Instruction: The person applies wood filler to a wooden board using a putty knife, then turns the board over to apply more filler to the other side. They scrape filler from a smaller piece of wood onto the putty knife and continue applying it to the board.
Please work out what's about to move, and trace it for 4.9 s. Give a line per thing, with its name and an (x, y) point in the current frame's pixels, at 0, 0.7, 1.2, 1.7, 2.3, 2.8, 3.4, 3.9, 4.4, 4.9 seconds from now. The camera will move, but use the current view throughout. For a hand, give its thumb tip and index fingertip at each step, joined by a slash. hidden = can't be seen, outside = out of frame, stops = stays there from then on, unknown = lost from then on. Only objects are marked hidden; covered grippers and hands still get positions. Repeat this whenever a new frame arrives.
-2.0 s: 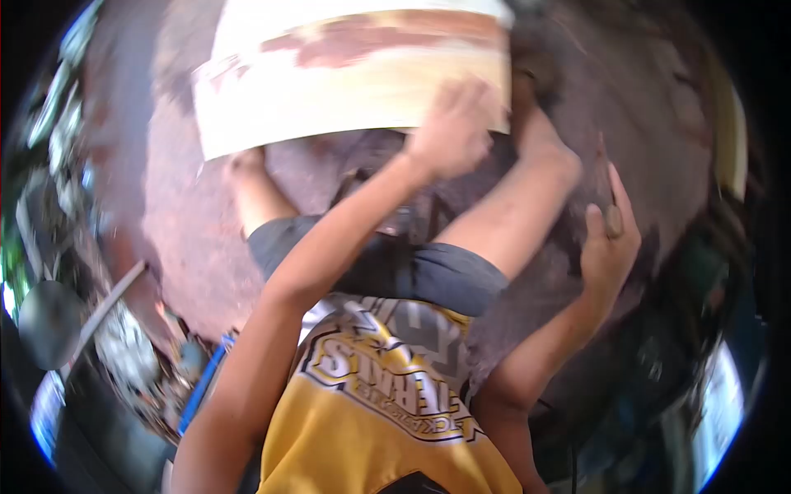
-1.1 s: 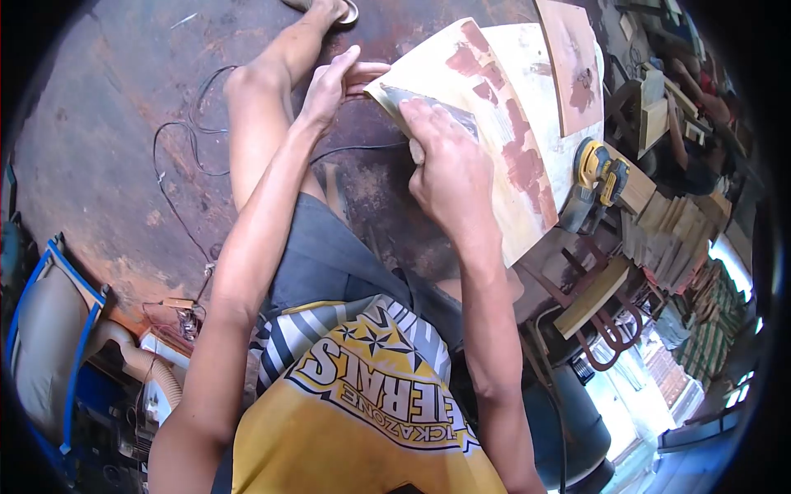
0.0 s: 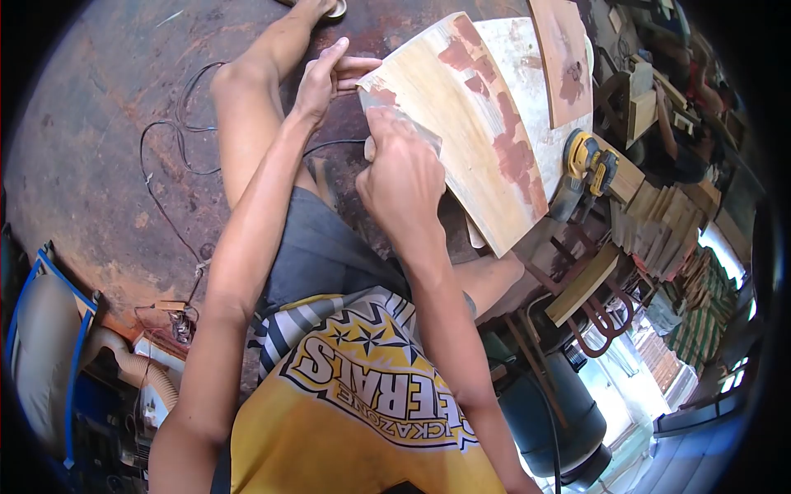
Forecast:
wide metal putty knife: (400, 130) (587, 266) (542, 295) (554, 244) (545, 224) (543, 220) (551, 205) (545, 190) (549, 184) (537, 201)
long wooden board with filler patches: (463, 127) (440, 135) stops
left hand: (342, 37)/(377, 59) (422, 227)/(426, 233) (503, 280)/(496, 288) (501, 272)/(492, 281) (494, 263)/(486, 268) (501, 265)/(494, 272) (496, 266)/(489, 271) (490, 262)/(480, 267) (492, 265)/(483, 271) (501, 263)/(486, 270)
right hand: (383, 147)/(381, 115) (583, 279)/(599, 258) (554, 296)/(557, 284) (555, 251)/(559, 235) (537, 233)/(539, 210) (538, 232)/(537, 207) (550, 225)/(547, 197) (549, 211)/(542, 183) (550, 195)/(545, 175) (548, 192)/(548, 166)

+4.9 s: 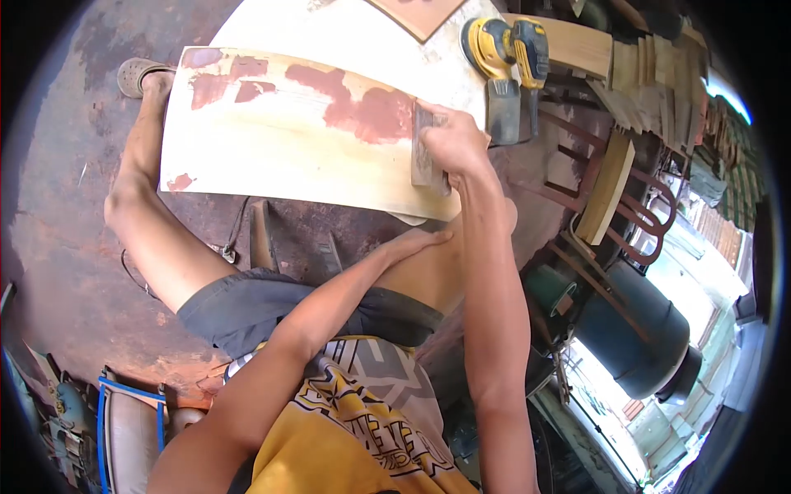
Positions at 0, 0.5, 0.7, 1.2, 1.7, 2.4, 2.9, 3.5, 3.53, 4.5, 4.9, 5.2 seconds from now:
wide metal putty knife: (428, 151) (386, 157) (392, 161) (438, 167) (424, 148) (363, 123) (328, 107) (269, 98) (263, 97) (214, 60) (429, 167) (396, 162)
long wooden board with filler patches: (309, 132) (309, 132) (309, 132) (309, 132) (309, 132) (306, 126) (304, 125) (312, 126) (310, 126) (303, 120) (310, 115) (314, 112)
left hand: (451, 231)/(443, 243) (451, 222)/(458, 224) (450, 221)/(456, 218) (407, 258)/(383, 267) (124, 180)/(135, 170) (204, 194)/(163, 143) (193, 188)/(160, 142) (189, 192)/(160, 143) (189, 192)/(160, 143) (187, 192)/(155, 149) (212, 193)/(152, 160) (203, 188)/(157, 159)
right hand: (433, 131)/(422, 96) (388, 156)/(369, 124) (400, 156)/(383, 122) (456, 144)/(459, 133) (441, 119)/(442, 110) (380, 88)/(383, 80) (340, 68)/(346, 59) (277, 54)/(284, 44) (272, 53)/(279, 42) (203, 11)/outside (447, 138)/(448, 127) (412, 131)/(414, 122)

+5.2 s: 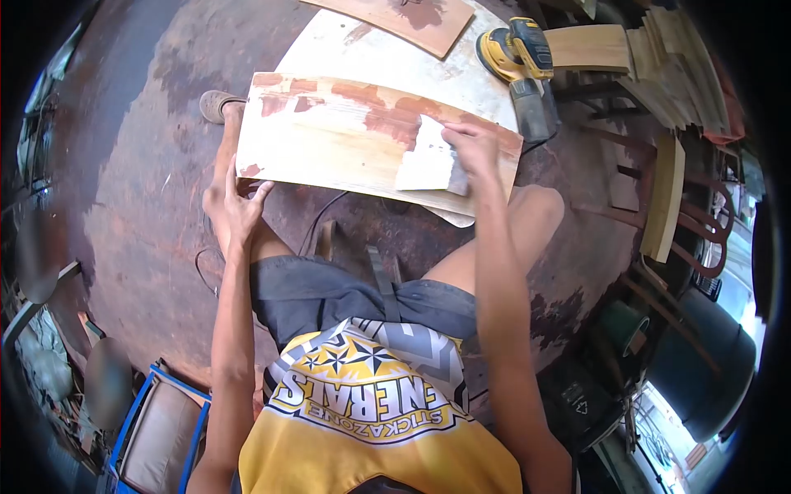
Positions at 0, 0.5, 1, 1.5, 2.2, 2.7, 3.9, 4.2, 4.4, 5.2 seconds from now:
wide metal putty knife: (431, 161) (462, 170) (453, 165) (444, 161) (432, 152) (384, 136) (332, 122) (315, 118) (323, 117) (292, 110)
long wooden board with filler patches: (371, 136) (366, 135) (376, 140) (370, 139) (363, 137) (357, 133) (342, 139) stops
left hand: (269, 180)/(234, 154) (270, 179)/(236, 151) (272, 176)/(237, 147) (274, 173)/(242, 149) (268, 178)/(237, 154) (270, 178)/(236, 152) (265, 178)/(235, 148) (265, 179)/(235, 147) (263, 180)/(232, 148) (209, 76)/(253, 60)
right hand: (440, 131)/(442, 124) (474, 139)/(477, 134) (464, 137)/(465, 132) (451, 134)/(454, 128) (438, 124)/(439, 118) (395, 106)/(399, 103) (336, 85)/(343, 81) (318, 79)/(325, 75) (322, 80)/(329, 75) (295, 73)/(300, 69)

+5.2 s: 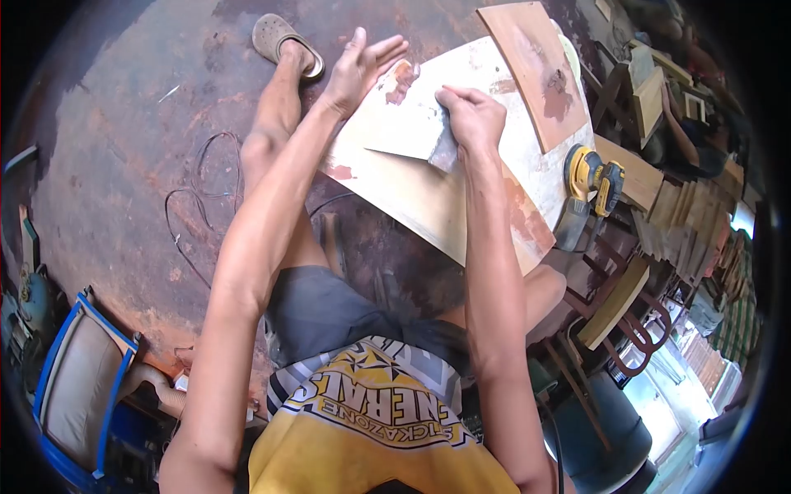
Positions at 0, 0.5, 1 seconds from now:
wide metal putty knife: (414, 126) (418, 125) (382, 108)
left hand: (360, 25)/(402, 37) (365, 26)/(401, 36) (314, 16)/(389, 30)
right hand: (445, 94)/(448, 90) (441, 89)/(446, 82) (409, 72)/(412, 66)

